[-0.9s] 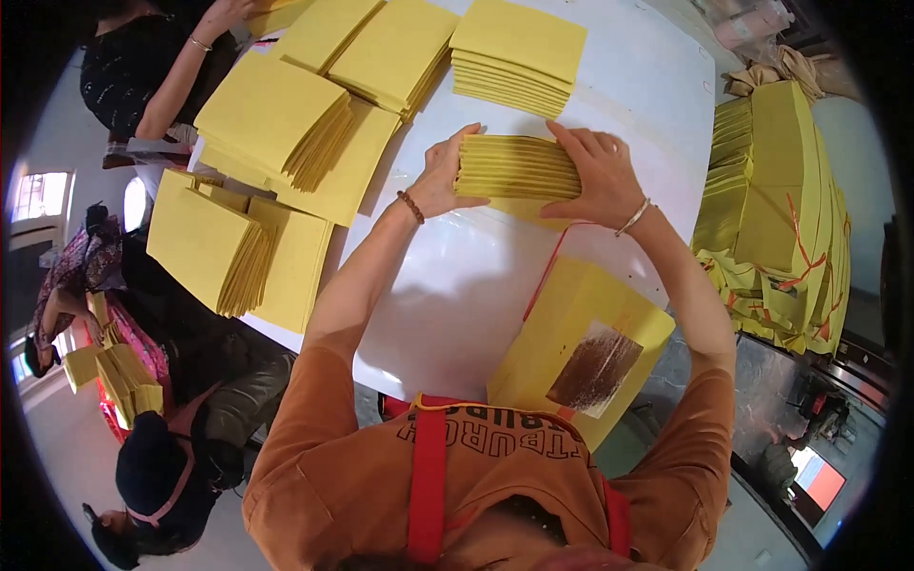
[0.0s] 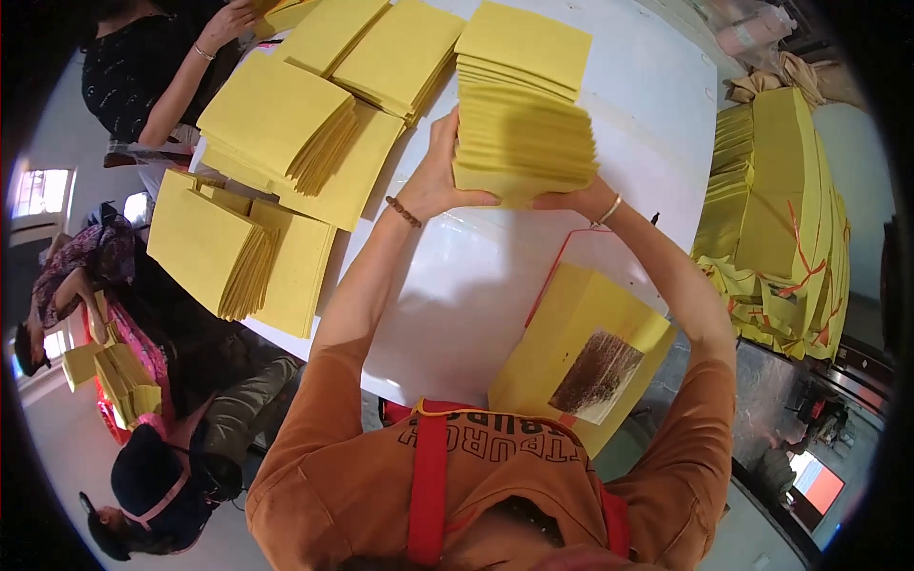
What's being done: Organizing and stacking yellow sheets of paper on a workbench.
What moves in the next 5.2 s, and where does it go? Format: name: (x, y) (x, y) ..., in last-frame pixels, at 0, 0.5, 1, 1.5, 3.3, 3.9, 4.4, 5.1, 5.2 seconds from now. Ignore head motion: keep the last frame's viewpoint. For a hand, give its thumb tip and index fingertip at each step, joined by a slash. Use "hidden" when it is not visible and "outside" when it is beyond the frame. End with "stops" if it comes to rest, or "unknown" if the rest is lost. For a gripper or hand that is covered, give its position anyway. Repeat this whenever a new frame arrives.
stack of folded yellow paper: (524, 147) (524, 157) (523, 158) (521, 158) (488, 122) (491, 118) (475, 121) stops
left hand: (495, 209)/(462, 110) (506, 207)/(469, 136) (503, 219)/(469, 114) (508, 192)/(479, 124) (464, 120)/(458, 123) (446, 135)/(439, 148) (503, 316)/(513, 286) (521, 330)/(524, 307) (510, 326)/(513, 294)
right hand: (532, 201)/(535, 138) (521, 216)/(513, 161) (523, 200)/(546, 133) (519, 193)/(528, 136) (531, 125)/(552, 127) (590, 128)/(602, 125) (684, 359)/(675, 323) (632, 390)/(628, 353) (632, 423)/(639, 387)

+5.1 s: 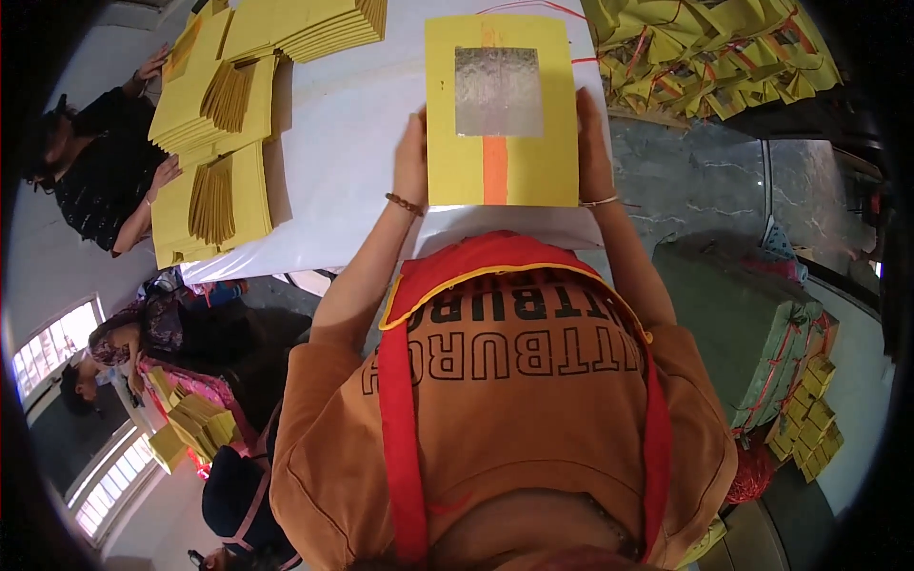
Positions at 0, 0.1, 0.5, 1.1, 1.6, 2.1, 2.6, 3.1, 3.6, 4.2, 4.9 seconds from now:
thin bunch of yellow foil-printed sheets: hidden hidden (501, 109) (501, 108) (501, 106) (501, 105) (503, 108) (504, 151) (503, 125) stops
left hand: (436, 125)/(439, 115) (401, 113)/(399, 95) (469, 203)/(477, 171) (462, 169)/(456, 168) (456, 162)/(454, 168) (460, 156)/(461, 157) (441, 149)/(467, 125) (456, 195)/(459, 175) (447, 130)/(455, 142) (445, 128)/(431, 146) (447, 117)/(428, 88)
right hand: (590, 120)/(567, 96) (597, 134)/(577, 97) (555, 161)/(548, 156) (596, 160)/(550, 155) (598, 161)/(548, 150) (555, 160)/(543, 137) (556, 145)/(545, 117) (561, 199)/(547, 173) (551, 138)/(560, 95) (552, 129)/(559, 97) (550, 125)/(557, 95)

